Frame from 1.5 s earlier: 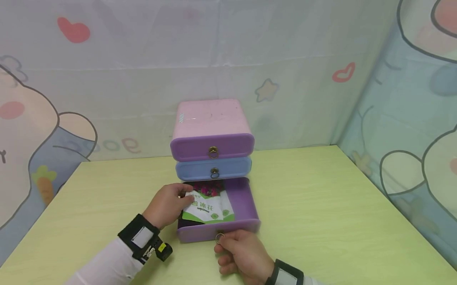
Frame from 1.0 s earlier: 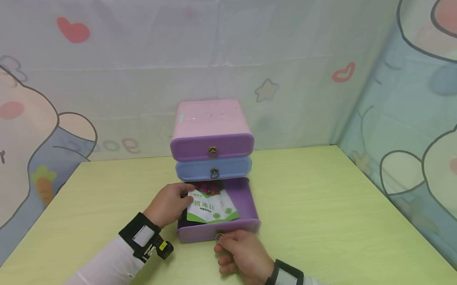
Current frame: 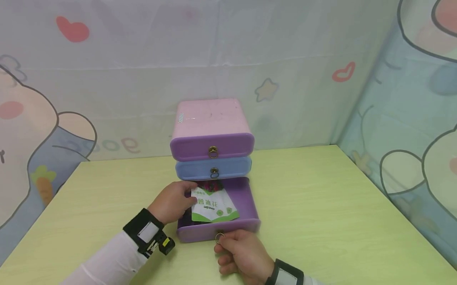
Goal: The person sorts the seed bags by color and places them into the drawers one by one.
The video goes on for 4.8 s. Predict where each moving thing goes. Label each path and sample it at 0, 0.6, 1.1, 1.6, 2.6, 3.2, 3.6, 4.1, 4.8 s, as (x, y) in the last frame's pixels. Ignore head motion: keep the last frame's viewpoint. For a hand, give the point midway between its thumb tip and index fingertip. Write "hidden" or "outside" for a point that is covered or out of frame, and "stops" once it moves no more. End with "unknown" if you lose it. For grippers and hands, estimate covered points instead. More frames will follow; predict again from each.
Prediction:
left hand: (206, 188) (208, 192) (206, 188) (206, 188) (191, 180) (191, 166) (197, 162) stops

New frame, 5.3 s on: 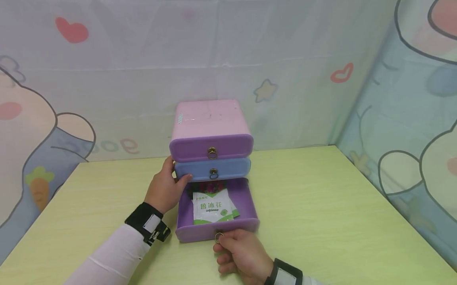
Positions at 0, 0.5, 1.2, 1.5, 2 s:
right hand: (224, 233) (224, 231) (224, 224) (224, 220) unknown

